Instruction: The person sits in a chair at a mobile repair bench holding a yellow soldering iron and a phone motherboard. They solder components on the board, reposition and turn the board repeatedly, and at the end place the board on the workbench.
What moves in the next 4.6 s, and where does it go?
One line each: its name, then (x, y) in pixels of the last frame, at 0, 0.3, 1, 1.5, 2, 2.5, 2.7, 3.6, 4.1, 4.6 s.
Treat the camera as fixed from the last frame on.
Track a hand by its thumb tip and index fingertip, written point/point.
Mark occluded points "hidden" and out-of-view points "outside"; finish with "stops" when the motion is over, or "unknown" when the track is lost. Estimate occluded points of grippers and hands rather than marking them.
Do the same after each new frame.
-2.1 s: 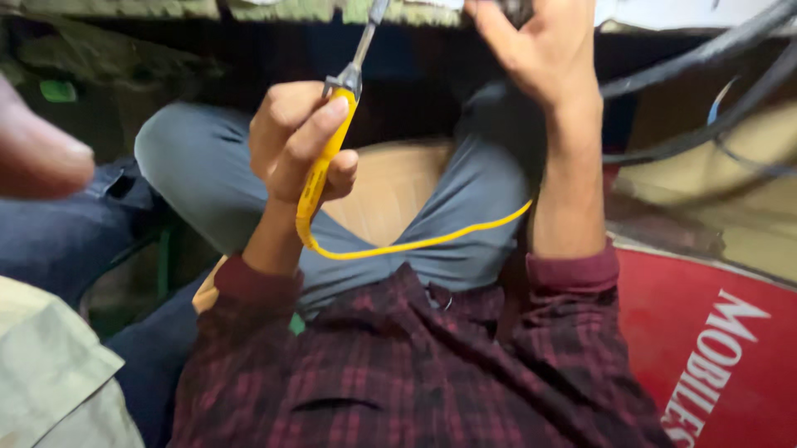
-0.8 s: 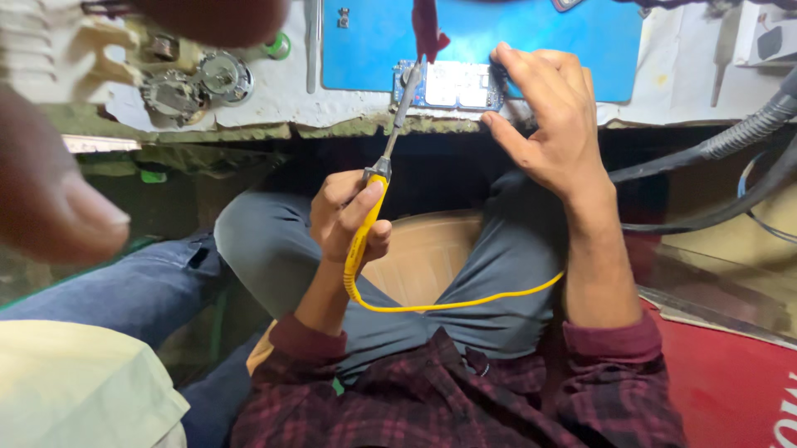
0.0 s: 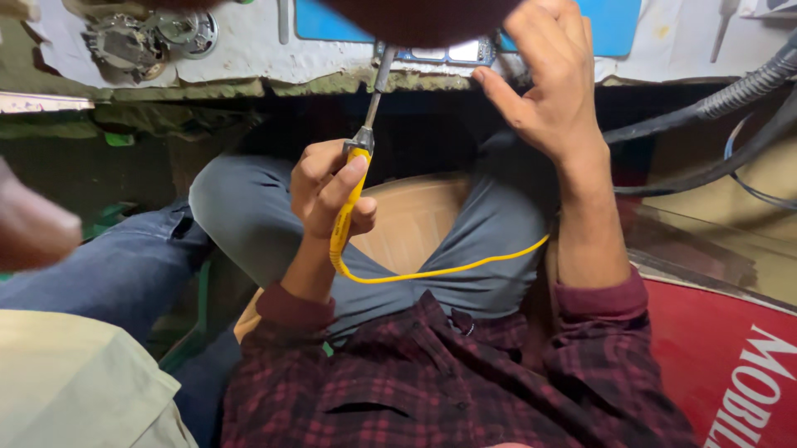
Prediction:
yellow soldering iron: (357, 159) (357, 161) (363, 158) (393, 147) (400, 135) (401, 134) (388, 135) (431, 143) (439, 141) (449, 141)
blue phone motherboard: (438, 52) (438, 36) (438, 36) (441, 36) (443, 43) stops
left hand: (377, 202)/(363, 162) (377, 203)/(362, 163) (383, 200)/(372, 160) (404, 180)/(397, 144) (412, 154)/(405, 126) (409, 155)/(402, 127) (402, 158)/(385, 132) (441, 164)/(432, 141) (445, 162)/(443, 138) (457, 162)/(457, 133)
right hand: (483, 76)/(497, 13) (486, 74)/(497, 8) (489, 76)/(500, 7) (484, 75)/outside (487, 75)/(536, 20) (483, 72)/(528, 20) (485, 71)/(531, 18) (493, 78)/(525, 31) stops

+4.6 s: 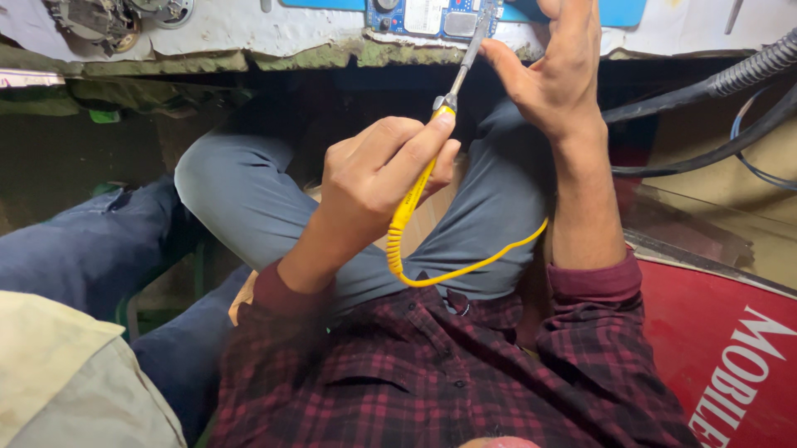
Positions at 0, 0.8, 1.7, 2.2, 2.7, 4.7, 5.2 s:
yellow soldering iron: (441, 121) (456, 109) (384, 124) (395, 127) (385, 129) (311, 201) (309, 205)
blue phone motherboard: (432, 16) (434, 15) (432, 13) (432, 11) (425, 6) (323, 80) (323, 80)
left hand: (450, 144)/(449, 113) (467, 134)/(468, 107) (413, 159)/(379, 134) (359, 141)/(321, 126) (394, 173)/(384, 166) (337, 212)/(317, 205) (335, 215)/(314, 207)
right hand: (491, 49)/(529, 2) (493, 49)/(531, 3) (488, 47)/outside (484, 42)/outside (495, 38)/outside unknown

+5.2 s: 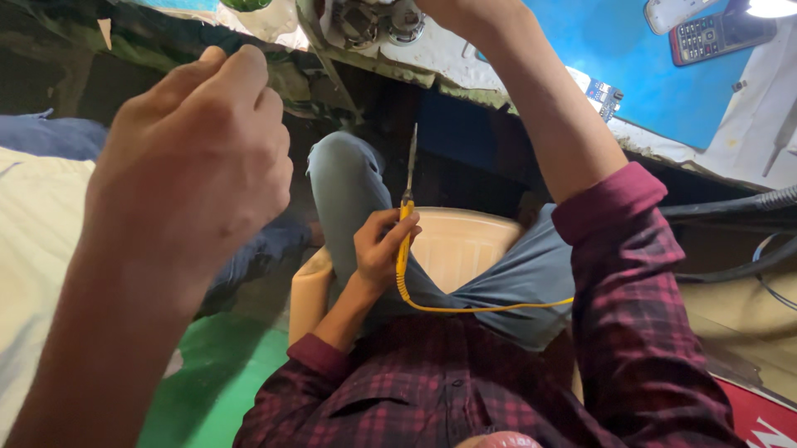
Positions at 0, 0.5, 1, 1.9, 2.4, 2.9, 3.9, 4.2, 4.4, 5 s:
yellow soldering iron: (407, 212) (412, 216) (414, 213) (416, 213) (414, 212) (410, 216) (427, 180) (424, 155) (431, 155) (432, 232)
blue phone motherboard: (595, 95) (595, 95) (595, 95) (595, 95) (595, 95) (595, 95) (525, 163) (492, 241) (503, 258) (504, 378)
small dark solder spool: hidden hidden (447, 45) (447, 32) outside hidden hidden hidden hidden hidden
left hand: (420, 228)/(416, 213) (425, 233)/(423, 219) (426, 233)/(424, 219) (426, 232)/(425, 218) (427, 233)/(423, 216) (416, 236)/(419, 221) (450, 203)/(450, 200) (461, 185)/(453, 177) (470, 192)/(461, 179) (467, 266)/(455, 253)

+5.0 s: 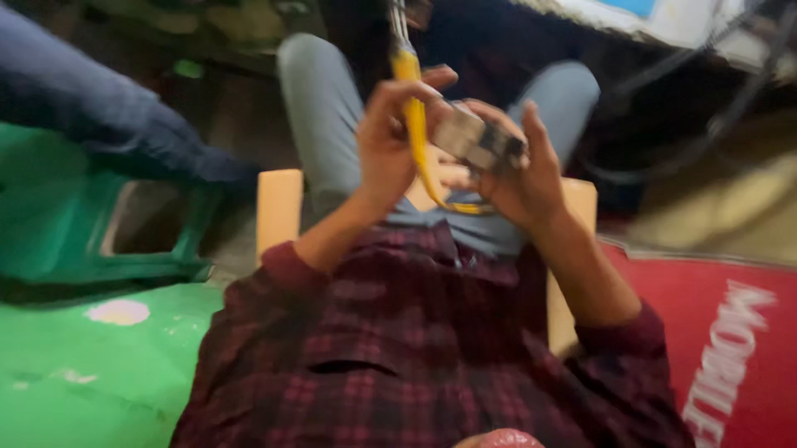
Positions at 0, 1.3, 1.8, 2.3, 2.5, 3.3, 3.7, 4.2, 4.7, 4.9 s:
yellow soldering iron: (406, 72) (412, 75) (433, 81) (450, 84) (403, 97) (391, 104) (385, 110) (391, 81) (389, 86) (383, 77)
blue phone motherboard: (474, 137) (490, 143) (497, 135) (487, 156) (470, 105) (483, 77) (482, 85) (481, 78) (477, 113) (479, 118)
left hand: (442, 114)/(429, 93) (451, 114)/(438, 97) (472, 117)/(461, 98) (470, 126)/(465, 111) (433, 153)/(423, 120) (394, 136)/(392, 116) (387, 145)/(377, 114) (394, 126)/(385, 91) (398, 118)/(387, 90) (398, 105)/(388, 83)
right hand: (535, 106)/(467, 105) (550, 130)/(494, 121) (541, 127)/(494, 111) (529, 111)/(458, 120) (512, 89)/(455, 86) (510, 94)/(479, 82) (509, 95)/(473, 87) (499, 95)/(465, 89) (496, 123)/(464, 118) (502, 131)/(466, 123)

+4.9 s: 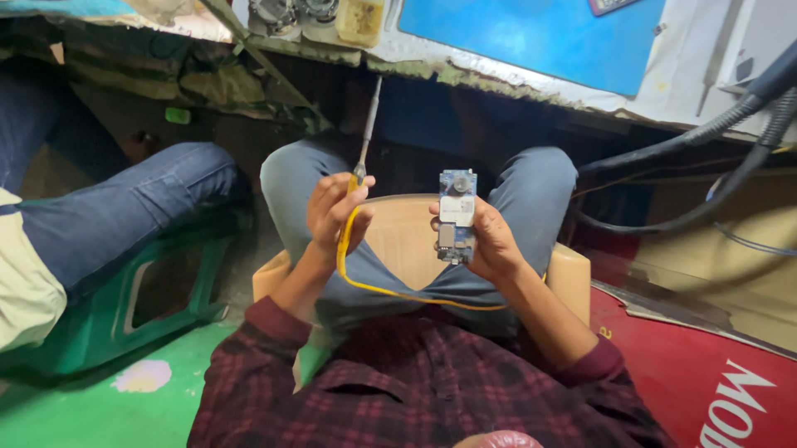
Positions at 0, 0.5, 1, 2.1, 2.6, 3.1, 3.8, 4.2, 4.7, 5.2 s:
yellow soldering iron: (356, 183) (341, 128) (365, 88) (361, 87) (364, 87) (319, 191) (336, 161) (359, 92) (346, 98) (415, 232)
blue phone motherboard: (457, 217) (478, 228) (480, 213) (474, 206) (475, 205) (476, 202) (474, 200) (477, 198) (494, 164) (492, 138)
left hand: (375, 208)/(362, 189) (355, 147)/(351, 124) (376, 88)/(380, 79) (363, 101)/(363, 95) (431, 195)/(398, 140) (326, 144)/(349, 139) (349, 115)/(352, 95) (364, 85)/(369, 75) (346, 117)/(348, 94) (404, 253)/(409, 237)
right hand: (485, 212)/(450, 195) (512, 225)/(455, 217) (517, 212)/(465, 193) (511, 202)/(461, 185) (513, 202)/(464, 185) (514, 200)/(463, 183) (513, 197)/(463, 181) (515, 195)/(467, 177) (533, 161)/(480, 147) (527, 124)/(482, 121)

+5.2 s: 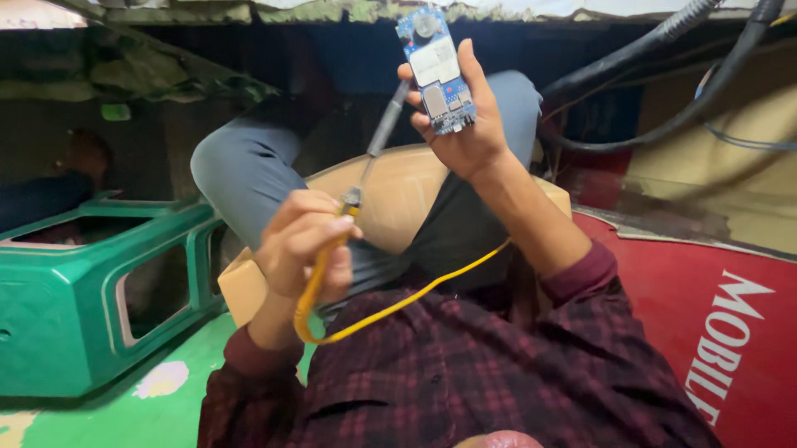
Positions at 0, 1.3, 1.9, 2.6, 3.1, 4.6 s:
yellow soldering iron: (347, 212) (400, 231) (406, 229) (406, 230) (404, 229) (389, 213)
blue phone motherboard: (436, 71) (418, 109) (417, 113) (417, 113) (418, 113) outside
left hand: (342, 236)/(340, 219) (395, 249)/(410, 237) (403, 254)/(418, 239) (400, 252)/(418, 237) (397, 250)/(415, 236) (394, 244)/(399, 226)
right hand: (472, 45)/(420, 52) (437, 73)/(399, 103) (433, 80)/(394, 110) (433, 81)/(394, 109) (435, 78)/(393, 106) outside

